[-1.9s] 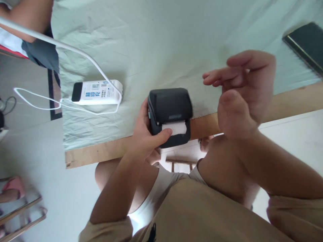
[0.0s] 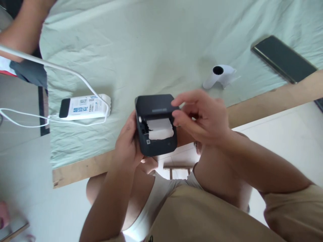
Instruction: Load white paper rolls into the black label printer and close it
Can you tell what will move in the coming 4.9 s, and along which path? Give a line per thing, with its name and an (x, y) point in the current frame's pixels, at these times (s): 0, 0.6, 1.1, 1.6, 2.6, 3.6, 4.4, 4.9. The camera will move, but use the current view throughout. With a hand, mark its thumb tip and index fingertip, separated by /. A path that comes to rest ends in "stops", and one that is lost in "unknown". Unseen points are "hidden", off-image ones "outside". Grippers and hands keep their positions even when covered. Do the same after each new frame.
white paper roll with narrow core: (160, 126) (162, 124) (197, 89) (190, 93) stops
white paper roll with wide black core: (216, 77) (216, 77) (216, 77) (216, 77) (154, 116) (155, 126) hidden hidden
left hand: (133, 112)/(145, 109) (141, 115)/(151, 107) (137, 114)/(148, 112) (136, 114)/(147, 110) (137, 114)/(150, 112) (156, 131)/(148, 112) (160, 135)/(149, 111) (146, 121)/(150, 115)
right hand: (174, 112)/(169, 106) (169, 125)/(153, 111) (185, 97)/(188, 90) (205, 84)/(218, 52) (169, 114)/(164, 120) (161, 137)/(163, 141) (176, 118)/(183, 119) (163, 132)/(190, 129)

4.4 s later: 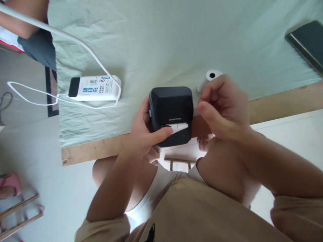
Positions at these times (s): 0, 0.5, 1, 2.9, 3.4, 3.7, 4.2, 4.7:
white paper roll with narrow core: (210, 79) (210, 79) (210, 79) (210, 79) (210, 79) (210, 79) (209, 83) (178, 107)
white paper roll with wide black core: hidden hidden hidden (285, 51) (249, 63) (246, 68) stops
left hand: (176, 122)/(162, 97) (162, 105)/(164, 101) (138, 96)/(155, 104) (148, 97)/(162, 108) unknown
right hand: (196, 104)/(204, 106) (177, 119)/(207, 120) (182, 118)/(202, 118) (211, 91)/(211, 57) (218, 89)/(224, 67) (230, 80)/(233, 55) (203, 89)/(206, 67) (187, 110)/(181, 111)

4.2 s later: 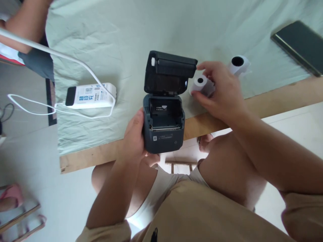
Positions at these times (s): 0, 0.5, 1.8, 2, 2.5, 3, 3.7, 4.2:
white paper roll with narrow core: (200, 85) (169, 111) hidden hidden hidden (167, 124) (167, 116) (217, 65)
left hand: (138, 105)/(154, 112) (156, 116)/(158, 108) (164, 129)/(152, 102) (157, 120)/(153, 108) (140, 107)/(151, 109) (138, 105)/(154, 109) (155, 110)/(162, 105) (153, 109)/(160, 107)
right hand: (196, 92)/(196, 70) (178, 114)/(172, 114) (176, 119)/(171, 93) (171, 122)/(165, 97) (176, 117)/(171, 97) (184, 113)/(188, 96) (171, 117)/(157, 109) (203, 69)/(205, 55)

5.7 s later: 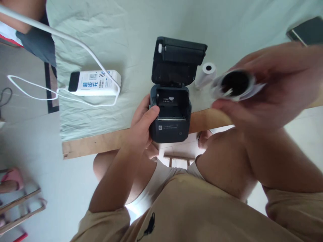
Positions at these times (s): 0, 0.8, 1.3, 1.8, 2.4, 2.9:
white paper roll with wide black core: (236, 85) (170, 105) (170, 108) (170, 108) (173, 113) hidden
left hand: (161, 101)/(164, 97) (161, 99)/(165, 98) (161, 110)/(159, 87) (161, 106)/(162, 89) (175, 122)/(159, 87) (164, 120)/(155, 90)
right hand: (204, 108)/(217, 76) (175, 104)/(176, 112) (174, 114)/(170, 119) (179, 115)/(175, 120) (196, 103)/(201, 74) (183, 110)/(211, 116)

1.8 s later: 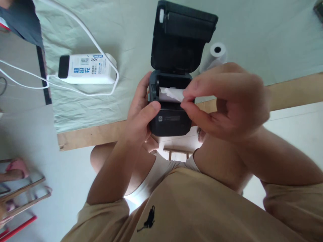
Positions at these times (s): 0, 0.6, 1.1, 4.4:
black label printer: (171, 94) (173, 95) (172, 101) (174, 98)
white paper roll with wide black core: (172, 95) (173, 102) hidden hidden
left hand: (161, 93)/(162, 75) (176, 113)/(158, 73) (164, 111)/(154, 77) unknown
right hand: (181, 105)/(176, 110) (202, 91)/(211, 49) (185, 99)/(218, 107) (187, 100)/(210, 107)

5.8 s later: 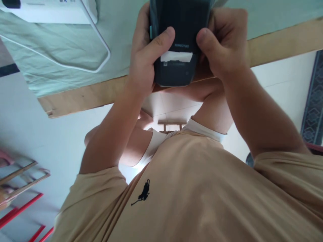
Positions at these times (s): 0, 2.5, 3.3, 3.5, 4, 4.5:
black label printer: (179, 42) (181, 8) (177, 5) (179, 10) (177, 18) (176, 17)
white paper roll with wide black core: hidden (181, 17) outside outside outside outside
left hand: (123, 21)/(132, 15) (174, 4)/(171, 3) outside/(171, 5) outside (157, 18)/outside (158, 11)/(168, 17)
right hand: (196, 35)/(212, 49) outside outside outside outside outside

